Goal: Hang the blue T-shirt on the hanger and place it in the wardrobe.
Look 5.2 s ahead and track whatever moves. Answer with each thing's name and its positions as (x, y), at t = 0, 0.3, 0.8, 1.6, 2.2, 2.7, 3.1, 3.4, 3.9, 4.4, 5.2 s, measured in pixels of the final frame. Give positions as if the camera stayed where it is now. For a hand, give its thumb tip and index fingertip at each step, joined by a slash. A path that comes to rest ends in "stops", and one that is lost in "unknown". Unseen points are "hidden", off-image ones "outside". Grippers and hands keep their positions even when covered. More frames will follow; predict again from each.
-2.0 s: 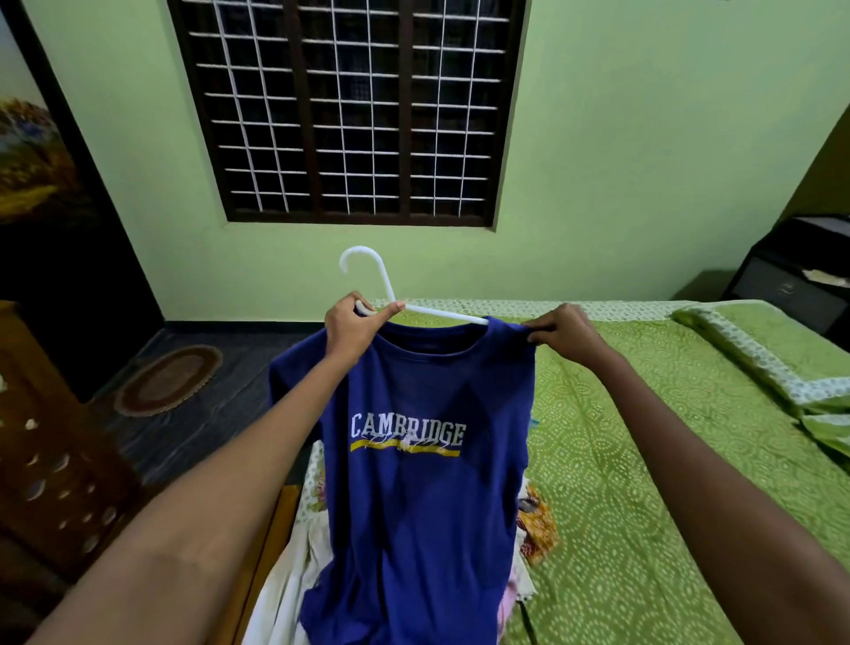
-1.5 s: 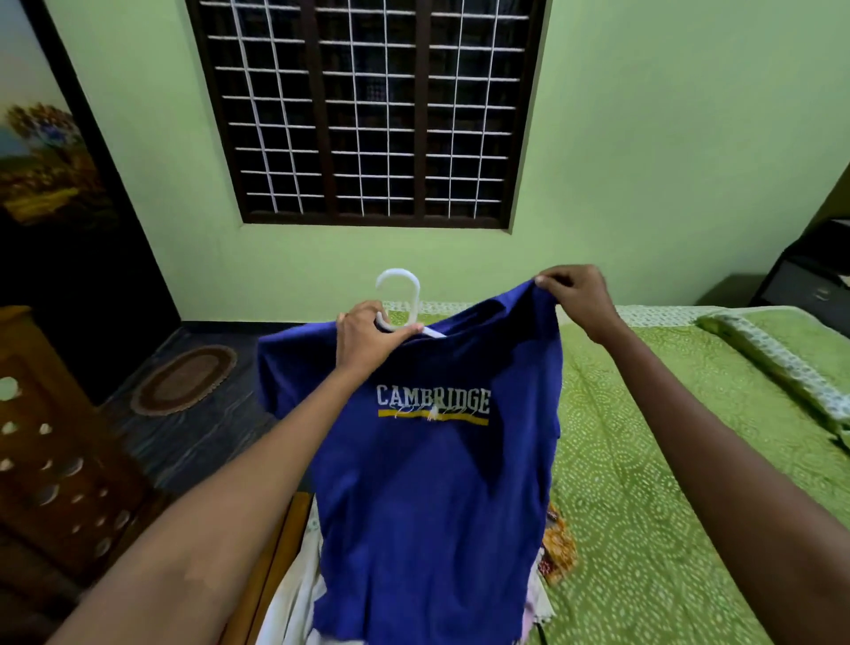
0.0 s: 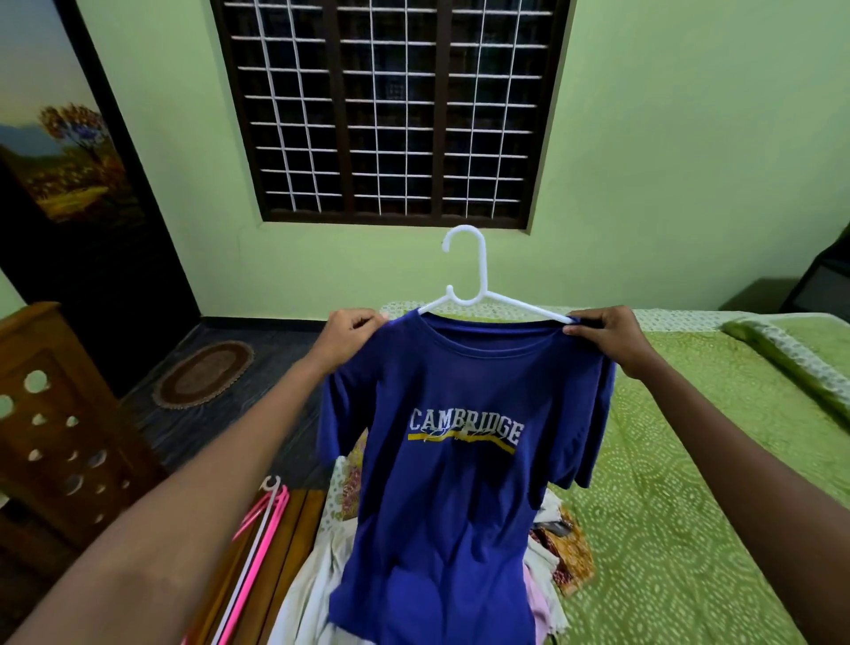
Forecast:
blue Cambridge T-shirt: (454, 465) (450, 464) (464, 457) (464, 456) (465, 459) (463, 461) (456, 455) (470, 451) (491, 438) (523, 455) outside
white plastic hanger: (481, 294) (478, 284) (480, 272) (499, 271) (508, 276) (508, 271) (500, 271) (521, 255) (538, 239) (590, 263) outside
left hand: (390, 319)/(379, 337) (381, 304)/(382, 301) (395, 312)/(396, 298) (409, 302)/(405, 285) (407, 307)/(401, 295) (409, 298)/(408, 286) (418, 286)/(417, 274) (439, 270)/(437, 260) (448, 261)/(446, 253) (479, 288)/(476, 272) outside/(763, 638)
right hand: (567, 332)/(569, 319) (566, 327)/(570, 313) (571, 312)/(574, 294) (525, 292)/(518, 273) (534, 294)/(533, 276) (558, 306)/(556, 290) (578, 318)/(573, 301) (561, 287)/(566, 301) (580, 274)/(577, 272) (640, 298)/(637, 304) outside

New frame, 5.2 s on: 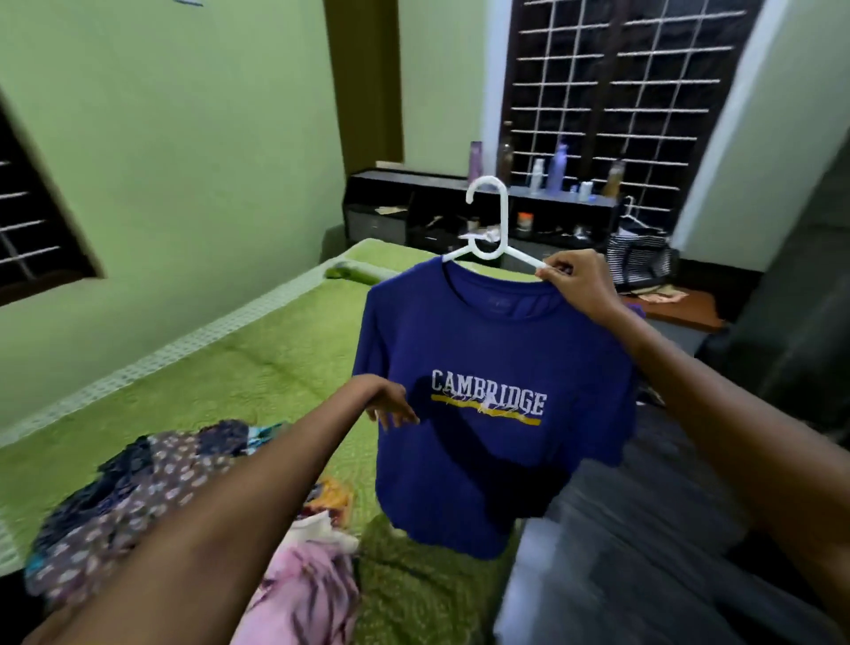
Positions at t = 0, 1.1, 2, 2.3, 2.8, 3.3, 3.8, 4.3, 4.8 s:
blue Cambridge T-shirt: (485, 406) (729, 338) (815, 289) outside outside outside outside outside outside
white plastic hanger: (502, 249) (779, 240) outside outside outside outside outside outside hidden
left hand: (413, 423)/(402, 427) (646, 335)/(631, 338) (765, 284)/(758, 287) (823, 290)/(816, 294) outside outside outside outside outside
right hand: (539, 270)/(541, 272) (803, 264)/(802, 266) outside outside outside outside outside outside outside

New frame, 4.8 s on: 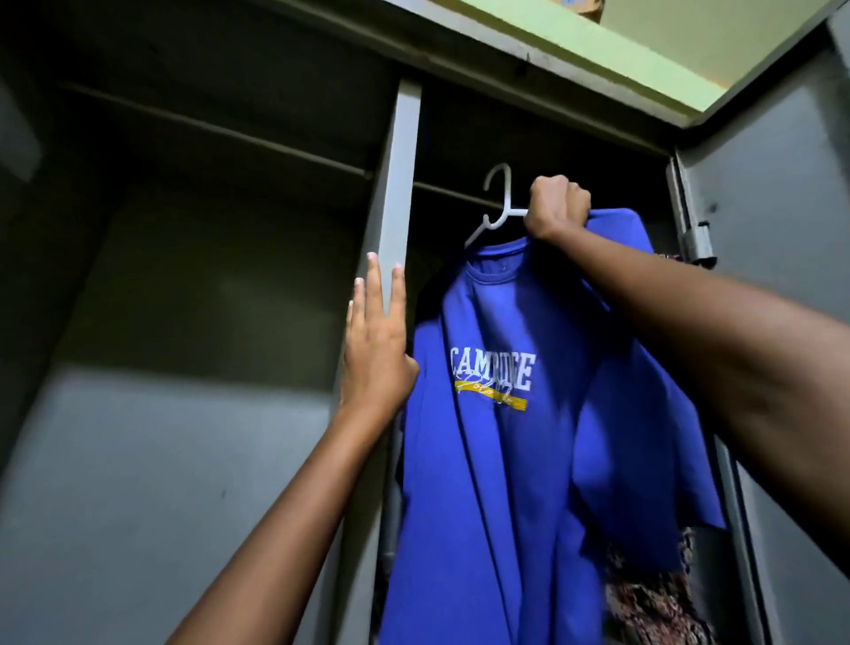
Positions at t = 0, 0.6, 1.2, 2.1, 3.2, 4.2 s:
blue Cambridge T-shirt: (531, 432) (496, 410) (524, 410) (610, 454) (608, 433) outside
white plastic hanger: (507, 211) (492, 235) (518, 236) (575, 254) (575, 254) hidden
left hand: (384, 349)/(391, 256) (384, 346)/(394, 253) (380, 351)/(391, 257) (526, 505)/(509, 470) (535, 564)/(534, 571) unknown
right hand: (552, 201)/(540, 199) (520, 230)/(516, 226) (572, 240)/(585, 231) (546, 476)/(547, 463) (592, 593)/(621, 599) unknown

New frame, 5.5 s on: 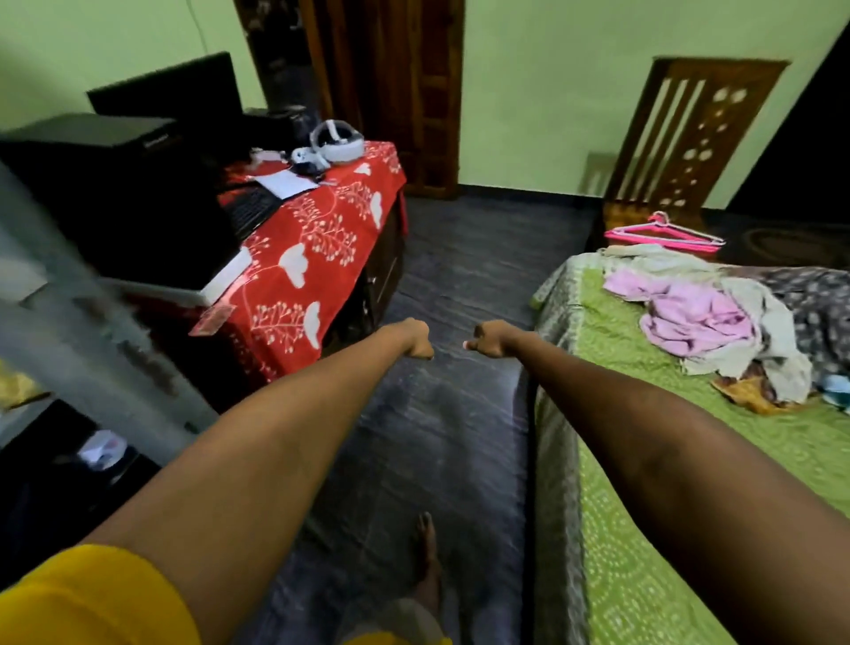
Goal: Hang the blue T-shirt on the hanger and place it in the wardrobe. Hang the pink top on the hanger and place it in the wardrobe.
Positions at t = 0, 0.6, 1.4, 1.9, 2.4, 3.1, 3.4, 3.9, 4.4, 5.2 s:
pink collared top: (691, 315) (691, 315) (691, 315) (691, 315) (691, 315) (671, 321) (668, 323) (682, 316) (719, 256) (675, 278)
left hand: (429, 355)/(412, 349) (497, 234)/(485, 236) (600, 193)/(592, 196) (664, 216)/(665, 220) (682, 261)/(682, 266) (708, 283)/(710, 287) (684, 281)/(682, 272) (704, 254)/(707, 259) (737, 170)/(728, 182) (700, 182)/(696, 176)
right hand: (461, 344)/(481, 345) (524, 230)/(538, 232) (618, 208)/(630, 214) (670, 235)/(682, 249) (699, 279)/(706, 292) (715, 298)/(720, 304) (713, 297)/(718, 301) (716, 285)/(721, 300) (770, 203)/(776, 223) (728, 230)/(725, 242)

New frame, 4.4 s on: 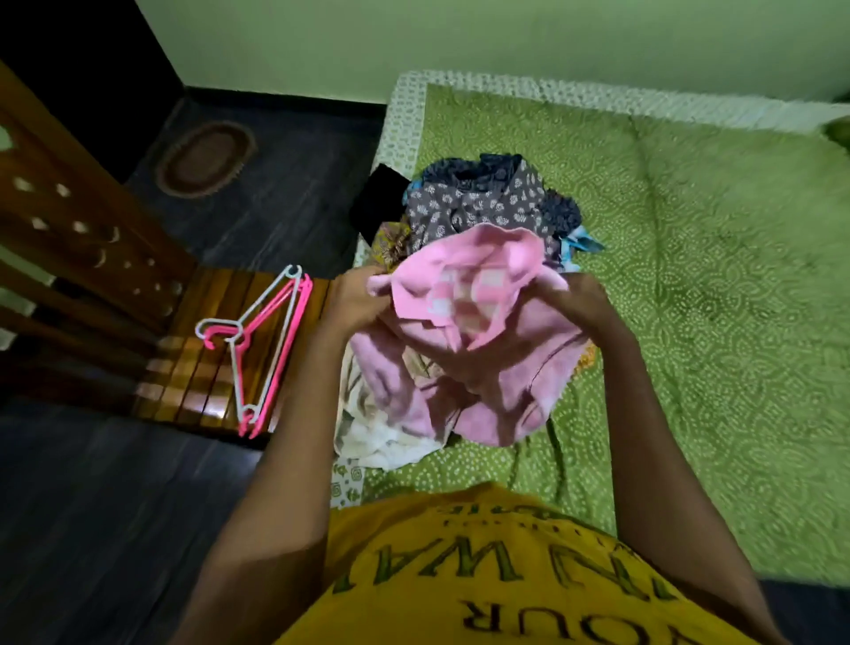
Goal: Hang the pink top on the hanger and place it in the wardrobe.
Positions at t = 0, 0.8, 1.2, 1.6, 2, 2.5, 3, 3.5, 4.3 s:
pink collared top: (467, 339) (452, 388) stops
white plastic hanger: (250, 338) (250, 338) (250, 338) (250, 338) (250, 338) (250, 338) (248, 331) (265, 317) (522, 318)
left hand: (398, 291)/(386, 301) (364, 341)/(367, 352) (373, 313)/(377, 305) (338, 391)/(331, 392) (274, 395)/(272, 404) (235, 380)/(230, 381) (236, 379)/(235, 383) (221, 358)/(222, 351) (417, 324)/(415, 314)
right hand: (520, 289)/(537, 291) (523, 351)/(525, 355) (528, 293)/(538, 299) (415, 329)/(423, 330) (320, 341)/(329, 332) (263, 345)/(265, 337) (255, 328)/(250, 320) (265, 311)/(265, 295) (536, 301)/(540, 324)

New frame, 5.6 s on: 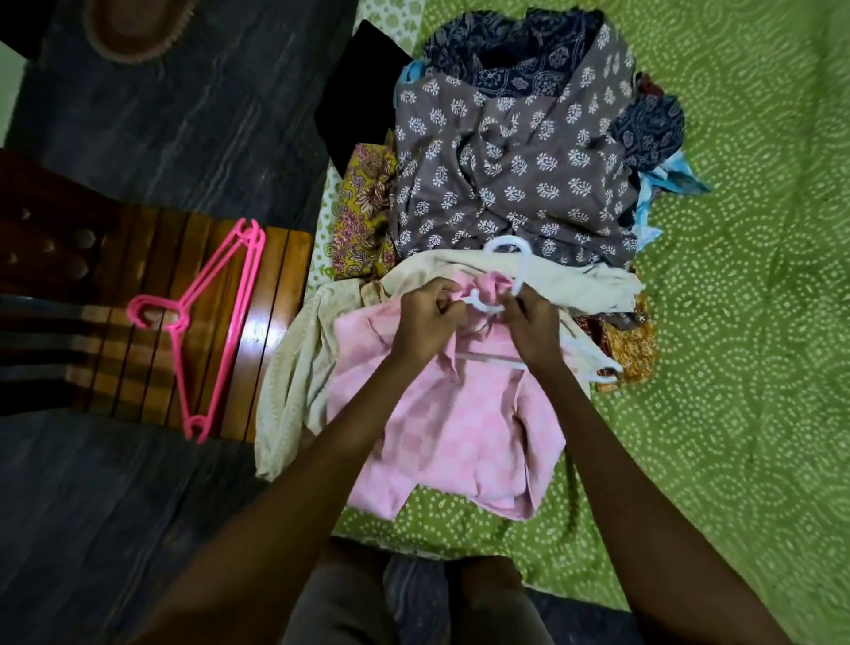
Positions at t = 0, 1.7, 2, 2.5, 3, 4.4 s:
pink collared top: (454, 406) (440, 405) (441, 404) (441, 403) (439, 414) (431, 415)
white plastic hanger: (502, 309) (417, 301) (413, 301) (428, 326) (441, 338) (439, 334)
left hand: (449, 306)/(452, 293) (417, 292)/(374, 313) (415, 292)/(372, 320) (440, 324)/(415, 313) (388, 326)/(386, 341) (395, 359)/(386, 336)
right hand: (503, 293)/(499, 310) (538, 306)/(534, 312) (563, 292)/(568, 311) (564, 293)/(559, 301) (551, 367)/(553, 377) (479, 350)/(494, 328)

